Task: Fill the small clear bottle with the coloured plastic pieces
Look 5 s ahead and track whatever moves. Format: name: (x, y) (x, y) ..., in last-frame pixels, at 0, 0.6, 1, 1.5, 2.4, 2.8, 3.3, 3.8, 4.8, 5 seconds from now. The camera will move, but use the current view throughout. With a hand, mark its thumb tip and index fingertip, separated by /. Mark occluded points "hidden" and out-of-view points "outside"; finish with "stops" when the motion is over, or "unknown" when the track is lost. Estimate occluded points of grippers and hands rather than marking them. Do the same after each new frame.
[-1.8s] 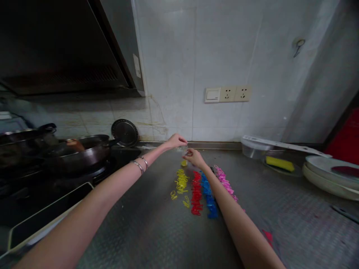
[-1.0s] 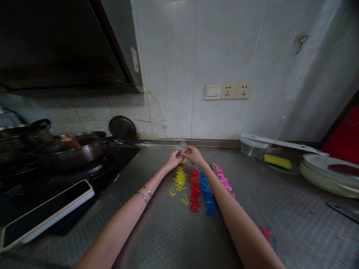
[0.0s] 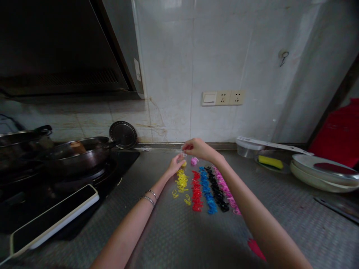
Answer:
bunch of yellow plastic pieces: (187, 200) (187, 199) (183, 194) (180, 186) (180, 186) (183, 195) (183, 200) (185, 145) (183, 146) hidden
right hand: (187, 152)/(183, 153) (189, 204)/(185, 197) (189, 196)/(183, 198) (178, 191)/(177, 191) (179, 190)/(177, 191) (184, 199)/(182, 200) (188, 200)/(186, 204) (187, 146)/(185, 147) (187, 147)/(182, 145) (186, 165)/(181, 165)

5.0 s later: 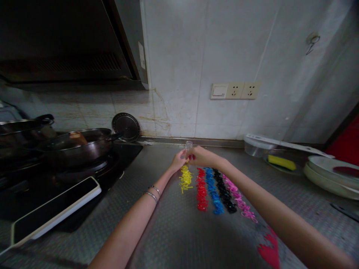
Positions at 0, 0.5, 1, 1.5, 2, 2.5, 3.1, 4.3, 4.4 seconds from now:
bunch of yellow plastic pieces: (186, 185) (185, 185) (185, 182) (185, 179) (186, 178) (188, 159) (191, 139) (189, 140) hidden
right hand: (191, 161)/(187, 161) (184, 192)/(185, 182) (187, 187)/(188, 180) (188, 180)/(188, 179) (189, 180)/(187, 177) (190, 160)/(188, 160) (193, 141)/(193, 142) (192, 141)/(189, 141) (190, 151)/(189, 151)

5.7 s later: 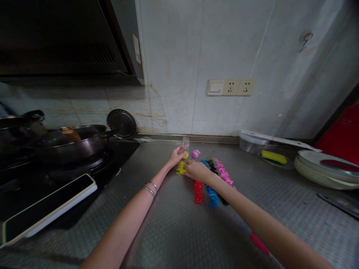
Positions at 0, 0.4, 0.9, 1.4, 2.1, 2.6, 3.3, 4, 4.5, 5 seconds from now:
bunch of yellow plastic pieces: (182, 170) (183, 170) (185, 150) (187, 136) (186, 135) hidden hidden hidden hidden hidden
right hand: (184, 174)/(185, 169) (185, 171)/(185, 169) (187, 152)/(186, 151) (191, 137)/(189, 137) (189, 136)/(184, 137) (197, 147)/(194, 146) (196, 146)/(192, 145) (192, 136)/(185, 133) (187, 139)/(185, 131) (186, 146)/(185, 136)

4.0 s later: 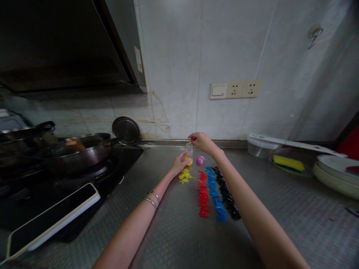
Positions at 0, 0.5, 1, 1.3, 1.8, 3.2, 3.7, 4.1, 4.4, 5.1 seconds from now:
bunch of yellow plastic pieces: hidden hidden hidden hidden (183, 177) (183, 177) (183, 177) (185, 159) (187, 141) (191, 142)
left hand: (191, 160)/(189, 152) (191, 160)/(189, 153) (188, 162)/(189, 153) (181, 166)/(182, 164) (183, 165)/(185, 161) (184, 181)/(188, 175) (184, 178)/(184, 179) (184, 160)/(186, 160) (185, 142)/(186, 143) (190, 145)/(189, 147)
right hand: (195, 142)/(187, 139) (190, 146)/(188, 137) (189, 153)/(188, 142) stops

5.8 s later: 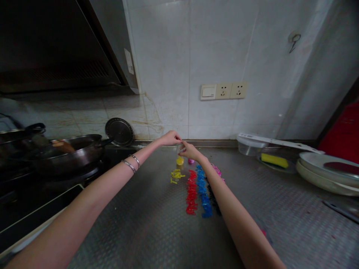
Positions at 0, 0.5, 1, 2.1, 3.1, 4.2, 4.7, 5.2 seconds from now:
bunch of yellow plastic pieces: hidden hidden (178, 175) (176, 175) (176, 168) (180, 144) stops
left hand: (180, 142)/(182, 144) (179, 160)/(180, 149) (182, 158)/(182, 154) stops
right hand: (180, 155)/(179, 144) (179, 154)/(179, 142) (180, 153)/(180, 141) (176, 179)/(176, 172) (178, 169)/(177, 169) (184, 144)/(180, 144) stops

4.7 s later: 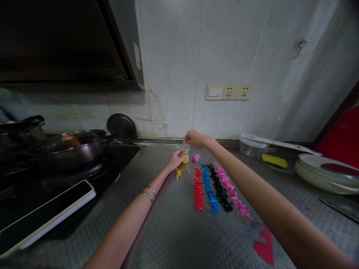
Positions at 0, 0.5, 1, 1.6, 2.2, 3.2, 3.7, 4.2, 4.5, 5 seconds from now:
bunch of yellow plastic pieces: (179, 173) (179, 173) (179, 173) (179, 173) (178, 173) (179, 173) (180, 172) (179, 173) (177, 173) (180, 165)
right hand: (189, 142)/(187, 143) (191, 141)/(188, 142) (193, 149)/(189, 148) (190, 170)/(186, 167) (180, 172)/(177, 174) (182, 169)/(179, 170) (180, 175)/(181, 171) (179, 175)/(178, 175) (180, 175)/(174, 174) (183, 167)/(177, 166)

